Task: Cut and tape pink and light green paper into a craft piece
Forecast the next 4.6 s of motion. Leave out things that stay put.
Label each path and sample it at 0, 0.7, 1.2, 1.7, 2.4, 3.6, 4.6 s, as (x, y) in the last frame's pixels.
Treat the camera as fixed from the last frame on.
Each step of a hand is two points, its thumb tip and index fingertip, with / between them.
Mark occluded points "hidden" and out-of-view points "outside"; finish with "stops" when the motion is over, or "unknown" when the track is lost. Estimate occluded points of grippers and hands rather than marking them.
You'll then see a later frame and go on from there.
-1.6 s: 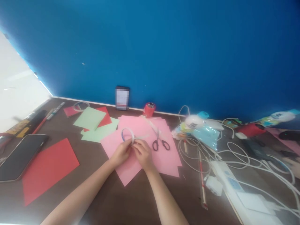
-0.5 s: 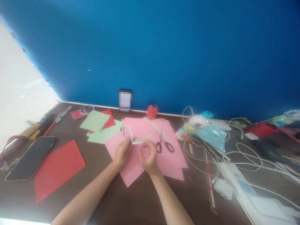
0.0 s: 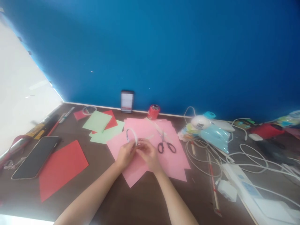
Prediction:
white double-sided tape roll: (132, 137) (142, 150) (159, 144) (151, 146) stops
light green paper strip: (148, 137) (148, 137) (144, 139) (137, 142) (140, 142) (142, 142) (143, 141)
left hand: (136, 147)/(139, 143) (126, 146)/(128, 141) (133, 143)/(132, 143) (133, 143)/(135, 140) (132, 147)/(138, 143) (134, 149)/(138, 145) (137, 146)/(137, 142)
right hand: (138, 149)/(138, 144) (152, 147)/(151, 148) (169, 136)/(166, 139) (141, 149)/(139, 150) (141, 148)/(142, 150) (141, 148)/(142, 150) (143, 147)/(142, 148)

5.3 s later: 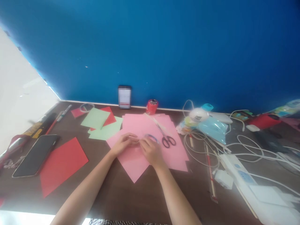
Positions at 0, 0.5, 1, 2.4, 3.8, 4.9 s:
light green paper strip: (138, 140) (135, 140) (130, 136) (131, 134) (129, 133) (129, 131)
left hand: (134, 138)/(136, 137) (138, 144)/(140, 140) (135, 138)/(137, 137) (123, 129)/(125, 128) (126, 129)/(130, 127) (129, 131)/(132, 127)
right hand: (142, 143)/(139, 143) (142, 142)/(139, 142) (143, 142)/(138, 138) stops

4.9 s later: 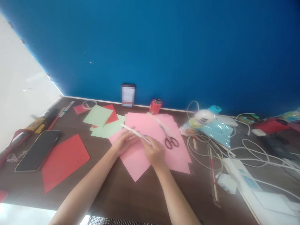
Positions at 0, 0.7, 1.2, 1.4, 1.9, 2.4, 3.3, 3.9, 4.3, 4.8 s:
black-handled scissors: (168, 137) (168, 137) (168, 137) (168, 137) (167, 136) (167, 138) (141, 145) (138, 144) stops
light green paper strip: (132, 131) (124, 126) (137, 138) (139, 139) (125, 139) (112, 139) (110, 141) stops
left hand: (132, 131)/(135, 126) (133, 133)/(121, 123) (138, 140)/(141, 140) (137, 140)/(139, 141) (132, 138)/(134, 140) (128, 136)/(132, 136) stops
right hand: (147, 141)/(141, 138) (147, 139)/(145, 138) (146, 141)/(142, 137) (146, 140)/(145, 132) (169, 138)/(171, 139) (168, 141)/(171, 143) (143, 140)/(142, 152) (140, 140)/(139, 151) stops

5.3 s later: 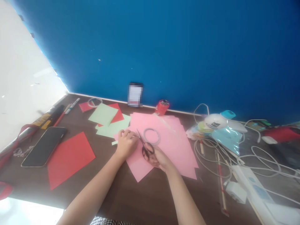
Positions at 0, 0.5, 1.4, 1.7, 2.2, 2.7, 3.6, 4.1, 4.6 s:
white double-sided tape roll: (151, 136) (151, 136) (151, 136) (151, 136) (151, 136) (157, 139) (181, 140) stops
black-handled scissors: (145, 146) (145, 146) (144, 146) (157, 141) (167, 136) (172, 137) stops
light green paper strip: (115, 142) (115, 143) (114, 144) (113, 144) (128, 131) (130, 132) (143, 139) (147, 140) (151, 140)
left hand: (135, 138)/(137, 140) (134, 138)/(137, 140) (134, 137)/(136, 139) (131, 134)/(134, 133) (132, 131)/(134, 129) (129, 127)/(130, 125) (140, 136)/(141, 137) (144, 141)/(144, 142) (144, 145)/(148, 144)
right hand: (145, 143)/(145, 153) (145, 142)/(145, 153) (144, 144)/(145, 153) (156, 140)/(151, 145) (163, 140)/(164, 134) (153, 142)/(154, 144) (147, 144)/(148, 139) (149, 144)/(147, 142) (149, 145)/(146, 143)

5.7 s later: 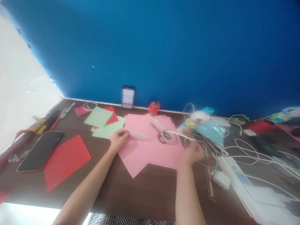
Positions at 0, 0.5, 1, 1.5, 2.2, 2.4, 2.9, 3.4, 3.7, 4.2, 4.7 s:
light green paper strip: (139, 134) (140, 135) (140, 141) (147, 142) (158, 148) (152, 154) (140, 160) (140, 160) (142, 159) (137, 158) (128, 148)
pink paper sheet: (132, 153) (132, 153) (132, 153) (132, 153) (142, 156) (142, 156) (143, 159) (139, 158) (137, 156) stops
left hand: (128, 133)/(130, 134) (132, 136)/(133, 139) (136, 142)/(136, 145) (135, 144)/(137, 144) (145, 160)/(142, 144) (132, 142)/(134, 132) (127, 147)/(130, 149) (120, 149)/(125, 150) (125, 147)/(126, 144) (124, 146)/(122, 149) (118, 139)/(117, 143)
right hand: (192, 140)/(191, 139) (146, 141)/(148, 129) (140, 145)/(142, 134) (145, 142)/(147, 136) (155, 136)/(155, 135) (145, 139)/(144, 141) (130, 146)/(128, 151) (133, 145)/(131, 147) (132, 142)/(129, 147) (132, 142)/(125, 150) (134, 149)/(134, 150)

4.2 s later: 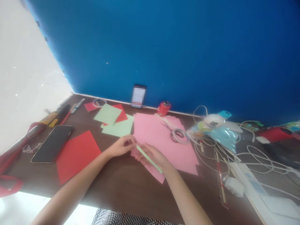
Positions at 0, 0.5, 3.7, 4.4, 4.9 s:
light green paper strip: (149, 159) (140, 147) (139, 159) stops
left hand: (136, 145)/(134, 148) (130, 138)/(129, 141) (125, 143)/(124, 146) (127, 142)/(124, 144) (129, 143)/(123, 146)
right hand: (144, 142)/(137, 149) (146, 149)/(146, 149) unknown

